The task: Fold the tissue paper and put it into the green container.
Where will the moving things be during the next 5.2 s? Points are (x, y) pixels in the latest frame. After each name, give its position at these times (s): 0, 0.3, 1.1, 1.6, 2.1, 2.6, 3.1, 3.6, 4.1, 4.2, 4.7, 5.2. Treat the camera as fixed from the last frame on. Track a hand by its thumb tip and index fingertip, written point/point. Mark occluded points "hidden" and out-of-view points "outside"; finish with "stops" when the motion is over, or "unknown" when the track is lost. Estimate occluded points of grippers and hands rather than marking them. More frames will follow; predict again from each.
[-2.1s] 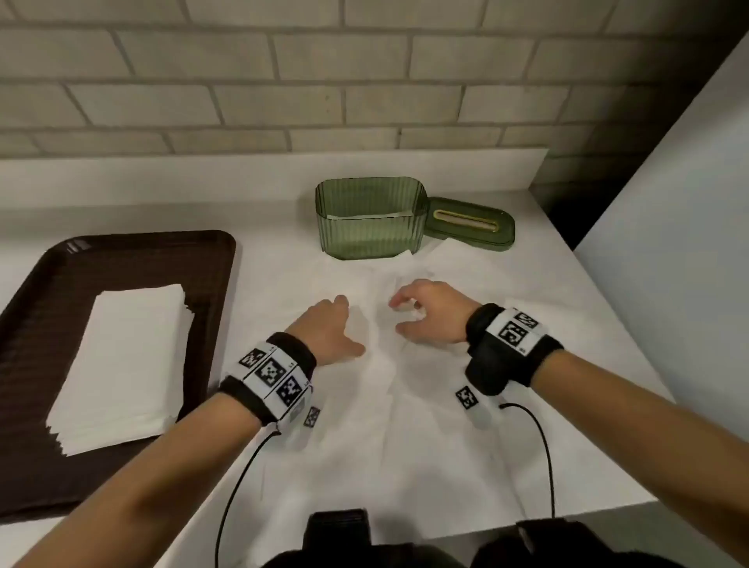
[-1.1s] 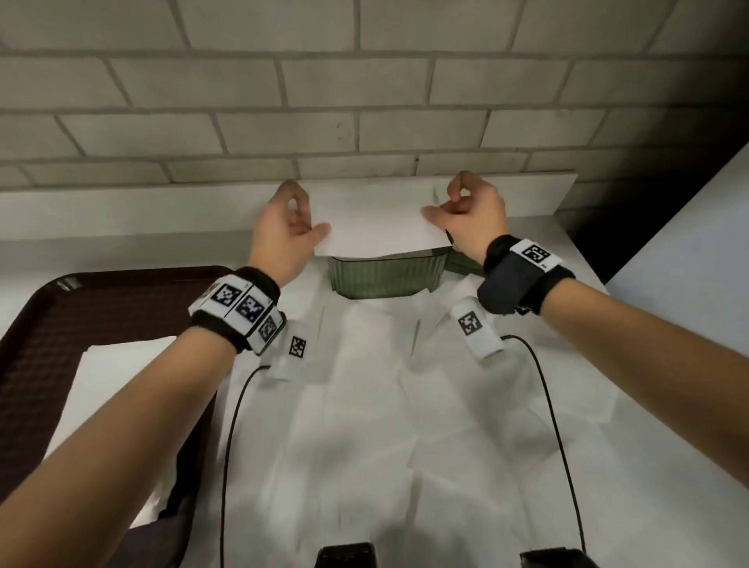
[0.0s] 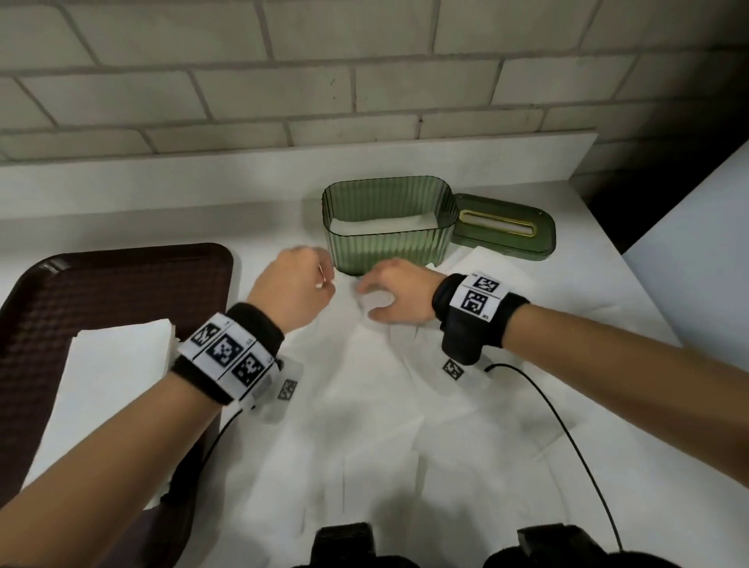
white tissue sheet: hidden (355, 324) (370, 182) (381, 224) (373, 228) (373, 228) hidden hidden hidden hidden hidden hidden
white tissue sheet: hidden hidden hidden hidden hidden hidden (309, 272) (405, 212) (416, 200) (405, 194) (386, 200) (382, 215)
left hand: (325, 283)/(331, 282) (336, 333)/(325, 300) (316, 189)/(299, 164) (341, 212)/(343, 220) (302, 212)/(303, 215) (304, 334)/(310, 303) (314, 260)/(304, 260) (349, 182)/(334, 169) (407, 173)/(399, 164) (391, 163)/(383, 149) (345, 201)/(341, 203) (346, 218)/(341, 224)
right hand: (371, 312)/(363, 289) (363, 301)/(346, 272) (429, 183)/(418, 181) (388, 206)/(437, 242) (395, 216)/(413, 228) (375, 361)/(371, 349) (359, 279)/(366, 264) (427, 176)/(426, 162) (407, 185)/(424, 137) (423, 211)/(429, 155) (428, 187)/(422, 192) (392, 207)/(424, 231)

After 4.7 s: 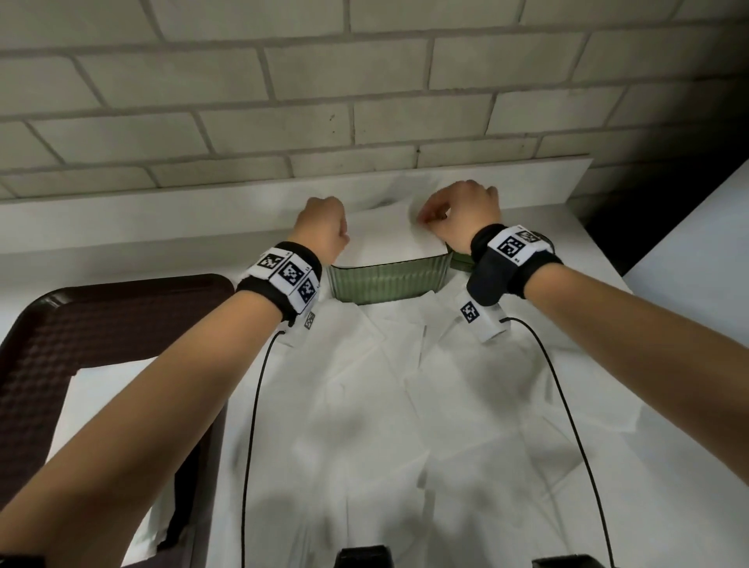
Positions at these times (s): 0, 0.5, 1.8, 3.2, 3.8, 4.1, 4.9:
white tissue sheet: (386, 234) (382, 251) (384, 297) stops
white tissue sheet: hidden hidden (344, 304) (382, 386) (398, 382) (398, 392) (415, 398)
left hand: (345, 231)/(341, 233) (346, 249)/(342, 255) (314, 310)/(298, 334) (345, 415)/(336, 386) (387, 390)/(378, 368) (374, 400)/(362, 367) (347, 434)/(352, 406)
right hand: (427, 216)/(421, 221) (392, 237)/(424, 259) (384, 381)/(376, 350) (428, 397)/(430, 376) (407, 395)/(424, 375) (424, 407)/(436, 384) (456, 395)/(453, 355)

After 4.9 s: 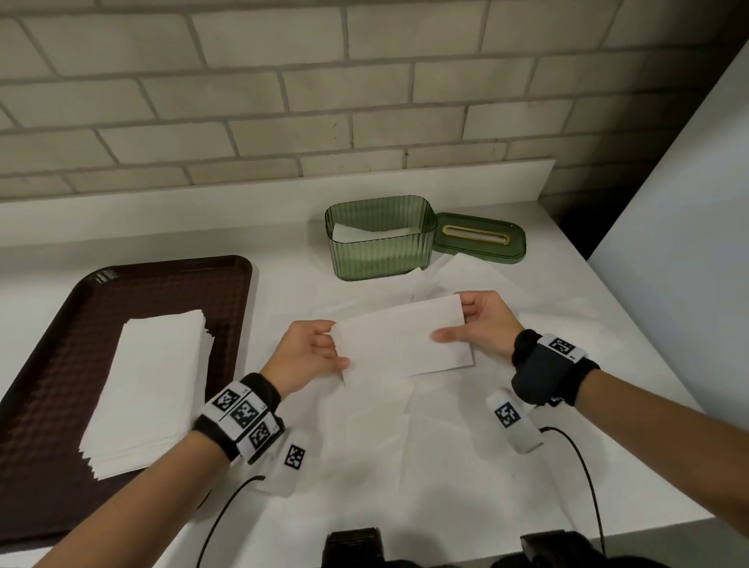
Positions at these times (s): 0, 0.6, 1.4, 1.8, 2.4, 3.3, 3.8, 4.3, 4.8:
white tissue sheet: (401, 340) (412, 357) (385, 205) (380, 216) (383, 230) (375, 236) stops
white tissue sheet: hidden hidden hidden hidden hidden (343, 352) (323, 372) (308, 340) (357, 328)
left hand: (345, 369)/(350, 343) (365, 396)/(365, 366) (334, 209)/(316, 193) (339, 217)/(343, 222) (371, 223)/(352, 233) (301, 378)/(319, 328) (302, 387)/(308, 330) (286, 315)/(281, 310) (343, 345)/(327, 325)
right hand: (435, 338)/(433, 309) (447, 369)/(446, 347) (436, 205)/(444, 188) (414, 204)/(404, 210) (383, 211)/(417, 239) (373, 332)/(380, 331) (329, 384)/(323, 343) (321, 364)/(330, 342) (377, 340)/(384, 316)

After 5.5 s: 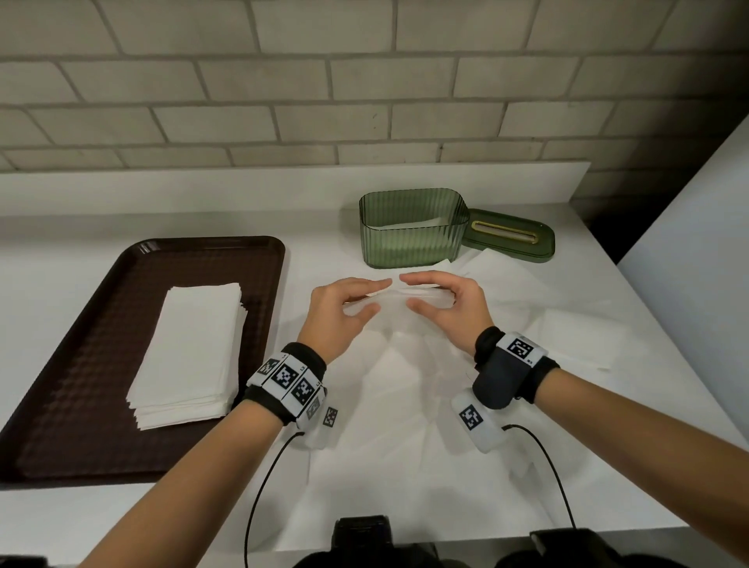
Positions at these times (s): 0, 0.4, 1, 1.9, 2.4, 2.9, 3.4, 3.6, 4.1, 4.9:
white tissue sheet: (394, 307) (398, 314) (395, 305) (404, 306) (406, 299) (411, 195) (412, 219) (415, 221) (412, 219) (409, 224)
left hand: (380, 304)/(387, 281) (380, 292)/(379, 286) (361, 308)/(344, 297) (385, 295)/(390, 259) (387, 289)/(389, 271) (367, 197)/(351, 177) (374, 214)/(378, 224) (390, 211)/(375, 222) (391, 212)/(373, 231) (377, 320)/(352, 290)
right hand: (408, 300)/(404, 280) (410, 288)/(413, 282) (426, 309)/(434, 300) (430, 312)/(434, 308) (428, 307)/(436, 304) (452, 200)/(470, 175) (441, 212)/(438, 223) (438, 209)/(456, 222) (421, 204)/(453, 236) (435, 347)/(426, 333)

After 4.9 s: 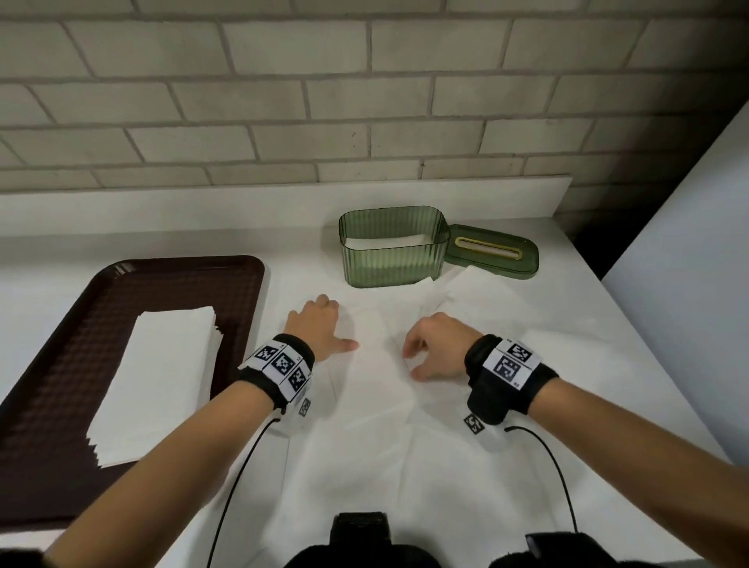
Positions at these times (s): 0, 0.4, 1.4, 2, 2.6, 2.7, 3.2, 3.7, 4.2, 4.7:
white tissue sheet: (374, 357) (374, 355) (378, 195) (376, 238) (379, 236) (379, 236) (379, 236) (379, 236) hidden hidden
white tissue sheet: hidden hidden (369, 362) (369, 362) (366, 353) (371, 352) (335, 283) (356, 324) (355, 250) (394, 234)
left hand: (356, 343)/(332, 311) (355, 346)/(334, 307) (355, 351)/(322, 306) (356, 348)/(326, 323) (351, 330)/(342, 312) (352, 321)/(342, 305) (314, 290)/(305, 285) (313, 334)/(311, 323) (314, 252)/(308, 247) (353, 223)/(361, 227)
right hand: (415, 371)/(406, 356) (449, 358)/(400, 328) (413, 171)/(426, 164) (409, 232)/(409, 237) (357, 323)/(345, 294) (358, 318)/(362, 307) (365, 272)/(359, 256) (388, 323)/(381, 308) (399, 242)/(398, 235) (424, 231)/(430, 215)

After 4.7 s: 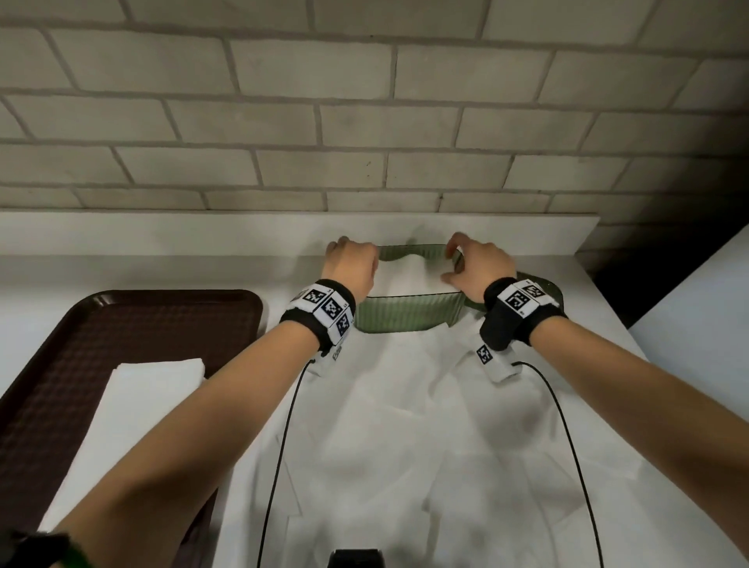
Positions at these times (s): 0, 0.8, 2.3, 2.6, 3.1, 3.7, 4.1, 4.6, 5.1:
white tissue sheet: hidden hidden hidden hidden hidden (384, 397) (360, 418) (334, 448) (332, 479)
left hand: (365, 263)/(373, 267) (386, 293)/(382, 302) (380, 286)/(366, 287) (394, 268)/(367, 286) (357, 358)/(354, 348) (352, 420)/(337, 377) (323, 446)/(316, 425) (218, 444)/(280, 444) (275, 497)/(280, 457)
right hand: (444, 275)/(451, 258) (441, 314)/(460, 327) (436, 278)/(455, 294) (420, 269)/(449, 294) (428, 313)/(436, 320) (403, 385)/(432, 347) (403, 364)/(414, 357) (396, 423)/(412, 421) (382, 460)/(394, 442)

